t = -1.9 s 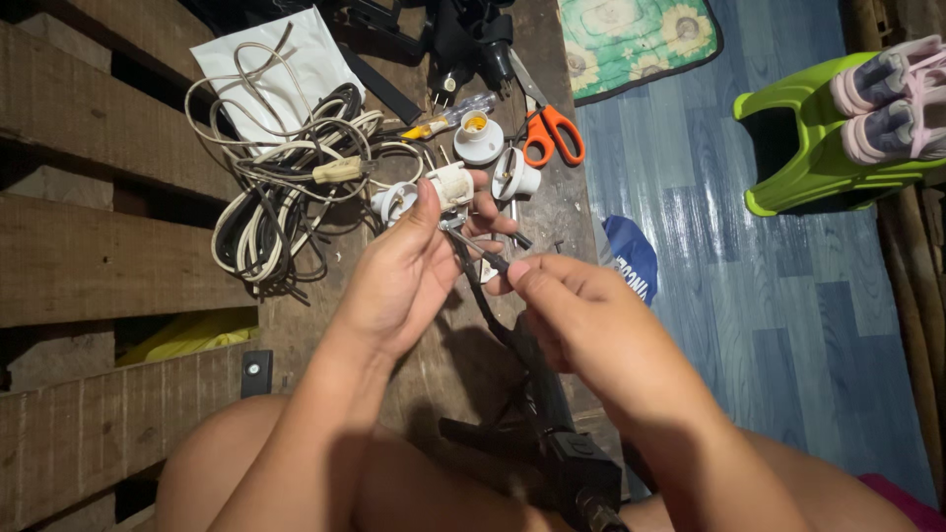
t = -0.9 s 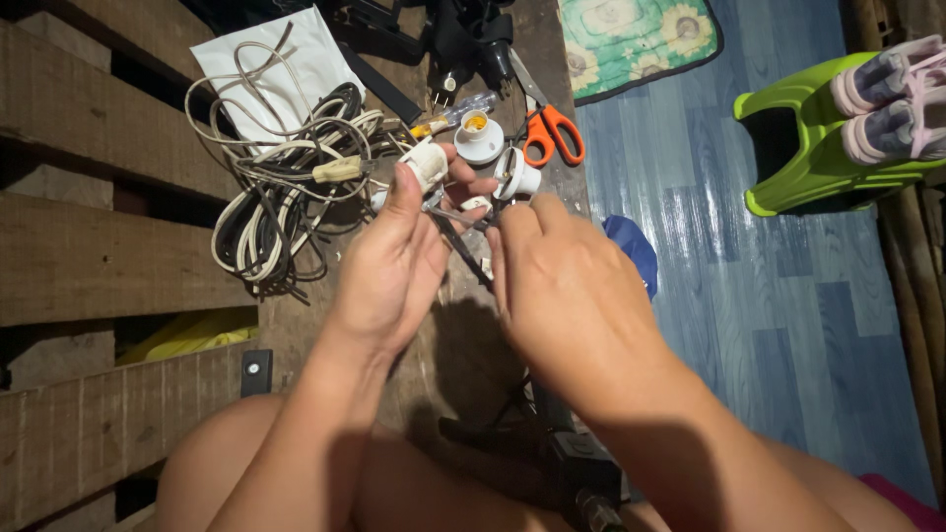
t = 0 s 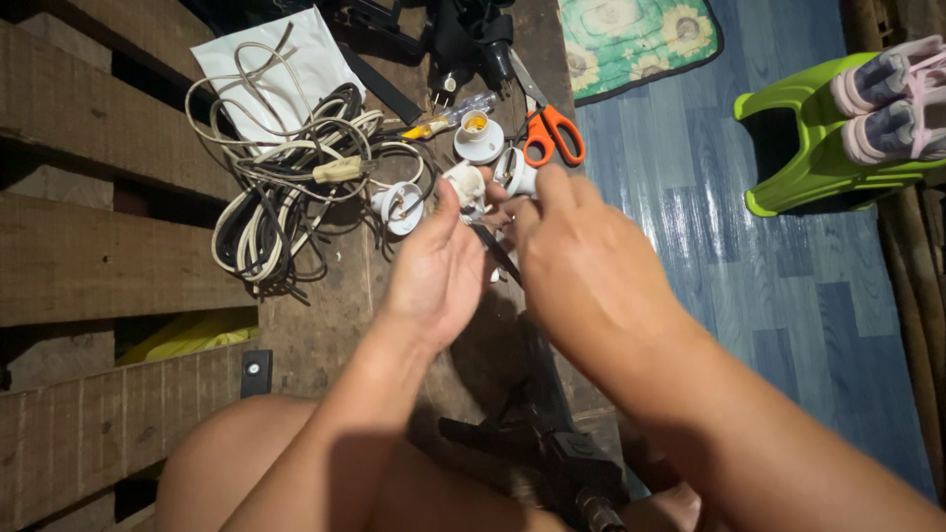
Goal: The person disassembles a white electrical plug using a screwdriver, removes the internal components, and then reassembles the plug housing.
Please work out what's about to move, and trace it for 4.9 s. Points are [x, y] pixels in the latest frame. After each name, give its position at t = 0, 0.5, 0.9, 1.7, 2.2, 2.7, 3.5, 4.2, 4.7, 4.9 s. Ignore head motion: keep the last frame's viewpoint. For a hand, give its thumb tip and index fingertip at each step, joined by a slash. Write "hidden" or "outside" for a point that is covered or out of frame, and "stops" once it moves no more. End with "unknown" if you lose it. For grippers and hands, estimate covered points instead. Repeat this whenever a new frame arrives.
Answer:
white plug with short black cord: [466, 188] [477, 193] [474, 188] [472, 189] [461, 189] [459, 190] [449, 179] [464, 180] [447, 171] [442, 170]
black-handled screwdriver: [510, 222] hidden hidden hidden [526, 188] [500, 215] [483, 229] [516, 234] [509, 231] [497, 241]
left hand: [439, 178]/[493, 177] [448, 186]/[508, 175] [449, 181]/[506, 176] [446, 180]/[506, 173] [428, 176]/[483, 175] [428, 177]/[484, 172] [417, 175]/[473, 172] [434, 179]/[493, 167] [399, 166]/[475, 152] [396, 164]/[471, 149]
right hand: [532, 242]/[525, 219] [525, 242]/[515, 206] [530, 240]/[524, 224] [533, 248]/[522, 214] [517, 196]/[533, 152] [528, 224]/[515, 223] [533, 257]/[510, 220] [528, 244]/[542, 261] [514, 227]/[524, 228] [513, 264]/[509, 272]

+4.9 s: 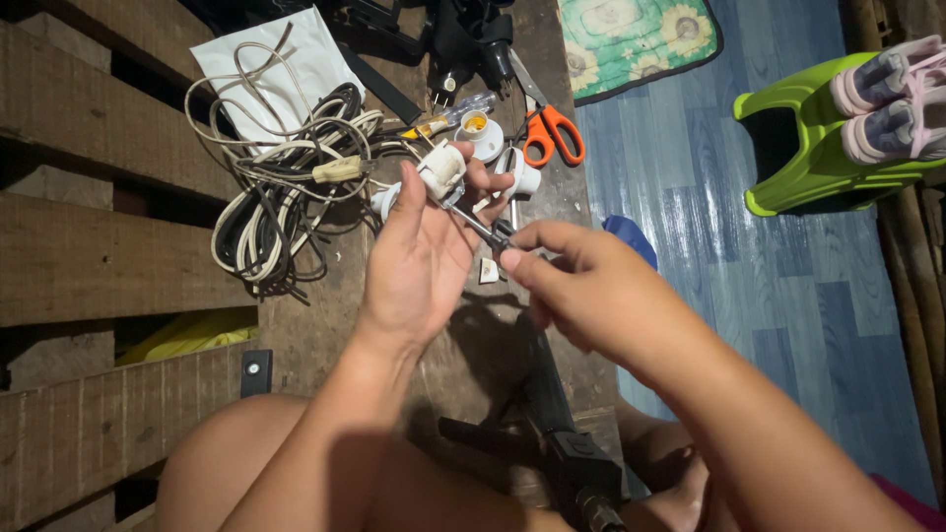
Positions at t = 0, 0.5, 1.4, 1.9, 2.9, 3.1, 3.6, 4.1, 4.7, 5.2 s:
white plug with short black cord: [442, 171] [455, 175] [473, 191] [438, 173] [451, 177] [425, 169] [443, 174] [447, 176] stops
black-handled screwdriver: [497, 242] [505, 248] [492, 231] [497, 235] [482, 230] [469, 221] [496, 234] [503, 242] [513, 234] [529, 238]
left hand: [396, 165]/[471, 150] [415, 170]/[484, 155] [437, 183]/[505, 187] [396, 169]/[461, 151] [410, 170]/[478, 159] [381, 164]/[450, 147] [399, 170]/[468, 155] [406, 169]/[470, 153] [409, 171]/[477, 151] [407, 173]/[478, 155]
right hand: [513, 265]/[509, 273] [516, 267]/[535, 248] [518, 272]/[511, 244] [521, 243]/[524, 261] [499, 315]/[500, 298] [498, 285]/[479, 229] [508, 229]/[529, 231] [533, 259]/[529, 277] [530, 225]/[530, 216] [518, 258]/[546, 221]

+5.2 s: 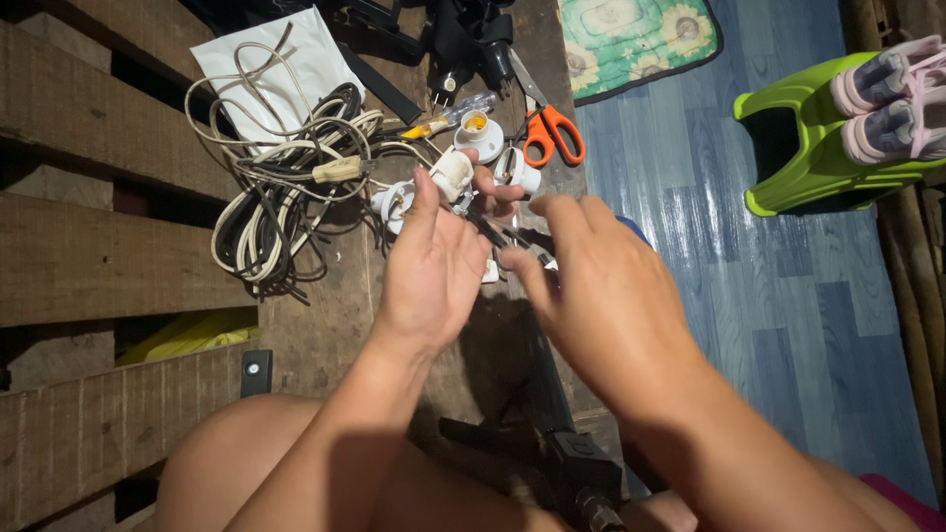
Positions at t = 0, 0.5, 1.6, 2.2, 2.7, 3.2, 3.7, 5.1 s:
white plug with short black cord: [452, 177] [476, 186] [471, 187] [469, 186] [481, 167] [489, 185] [501, 191] [427, 200]
black-handled screwdriver: [529, 236] [517, 226] [499, 219] [500, 217] [525, 191] [532, 207] [546, 216] [481, 223]
left hand: [407, 172]/[479, 154] [439, 185]/[502, 168] [436, 184]/[506, 168] [436, 180]/[503, 162] [293, 282]/[302, 242] [208, 348]/[212, 311] [219, 337]/[224, 301] [426, 232]/[427, 190]
right hand: [518, 257]/[547, 220] [489, 234]/[509, 204] [494, 226]/[499, 187] [490, 226]/[499, 201] [497, 210]/[510, 201] [503, 230]/[520, 222] [515, 236]/[531, 227] [447, 238]/[452, 223]

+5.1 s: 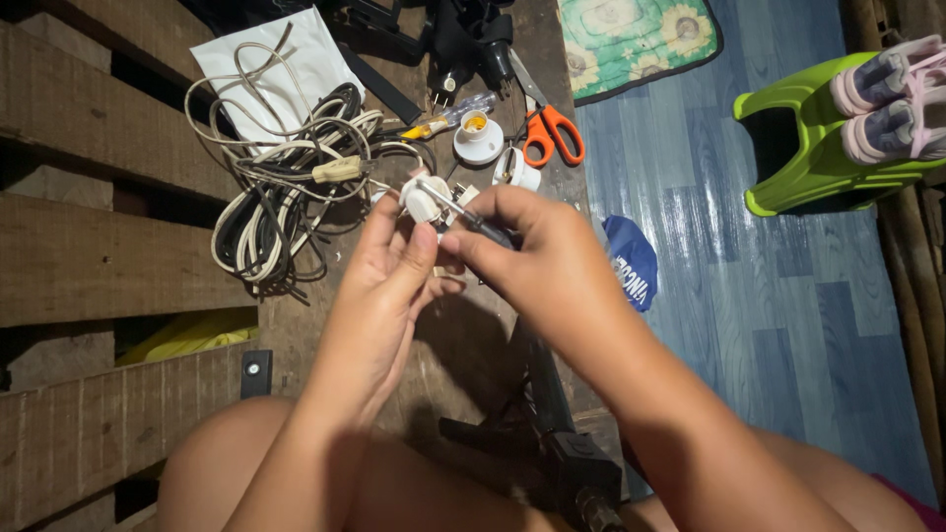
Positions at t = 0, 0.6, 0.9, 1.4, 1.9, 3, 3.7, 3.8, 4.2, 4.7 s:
white plug with short black cord: [426, 201] [446, 211] [422, 199] [424, 175] [475, 166] [442, 158] [452, 166] [455, 167] [458, 173] [459, 179]
black-handled screwdriver: [479, 225] [482, 237] [484, 223] [484, 206] [506, 197] [506, 223] [500, 221] [495, 221] [503, 234] [511, 239]
left hand: [424, 233]/[426, 191] [432, 236]/[447, 208] [435, 226]/[436, 184] [435, 198]/[421, 141] [465, 208]/[458, 152] [437, 202]/[443, 191] [450, 211]/[455, 199] [451, 212]/[457, 203] [451, 215]/[459, 208] [448, 221]/[461, 213]
right hand: [446, 240]/[450, 224] [463, 245]/[475, 223] [461, 237]/[472, 220] [452, 215]/[465, 201] [479, 206]/[494, 195] [504, 232]/[507, 215] [510, 234]/[503, 211] [516, 231]/[503, 212] [492, 237]/[497, 225] [503, 245]/[506, 234]

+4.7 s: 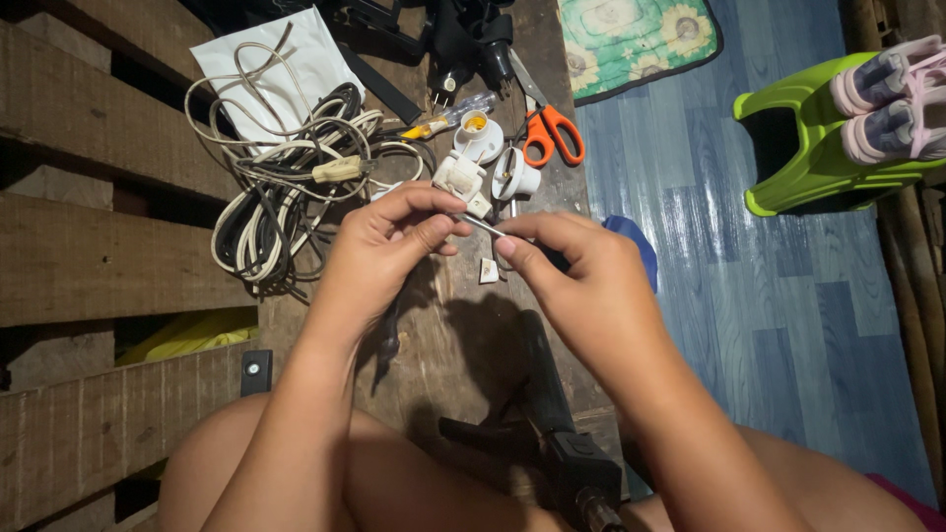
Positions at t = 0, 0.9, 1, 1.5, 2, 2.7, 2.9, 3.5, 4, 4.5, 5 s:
white plug with short black cord: [458, 179] [477, 189] [484, 194] [494, 191] [496, 185] [504, 189] [505, 189] [511, 186] stops
black-handled screwdriver: [510, 239] [481, 238] [480, 238] [519, 210] [519, 207] [520, 210] [533, 200] [533, 209] [540, 206] [528, 211] [526, 212]
left hand: [447, 221]/[460, 213] [464, 226]/[469, 207] [462, 226]/[473, 211] [480, 227]/[481, 187] [472, 228]/[482, 192] [474, 227]/[486, 198] [476, 228]/[486, 201] [477, 229]/[490, 201] [488, 232]/[501, 200] stops
right hand: [502, 245]/[505, 234] [477, 246]/[483, 225] [483, 245]/[482, 226] [504, 223]/[519, 224] [494, 222]/[514, 218] [486, 232]/[499, 229] [488, 223]/[505, 221] [502, 233]/[499, 221] [506, 238]/[508, 230] [504, 239]/[510, 218] [512, 233]/[515, 212]

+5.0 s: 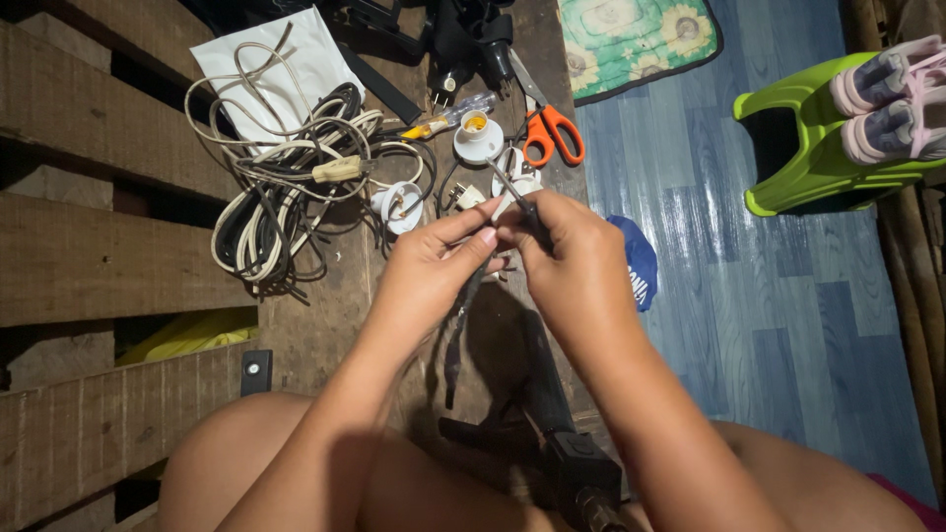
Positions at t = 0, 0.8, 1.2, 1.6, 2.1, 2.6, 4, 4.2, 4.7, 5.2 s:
white plug with short black cord: [516, 191] [516, 189] [492, 183] [484, 181] [481, 181] [494, 184] [471, 181] stops
black-handled screwdriver: [528, 211] [523, 212] [538, 215] [527, 236] [525, 235] [524, 232] [515, 234] [509, 235] [518, 235] [519, 231]
left hand: [492, 234]/[500, 203] [495, 236]/[496, 203] [475, 223]/[480, 191] [469, 222]/[472, 179] [467, 220]/[470, 177] [477, 227]/[481, 186] [456, 211]/[472, 184] [460, 212]/[474, 183] [459, 214]/[461, 175] [469, 219]/[464, 174]
right hand: [513, 232]/[517, 211] [509, 229]/[524, 229] [536, 228]/[540, 208] [539, 247]/[536, 221] [537, 244]/[537, 221] [521, 240]/[546, 224] [513, 247]/[536, 239] [525, 254]/[530, 239] [511, 243]/[537, 229] [525, 246]/[550, 244]

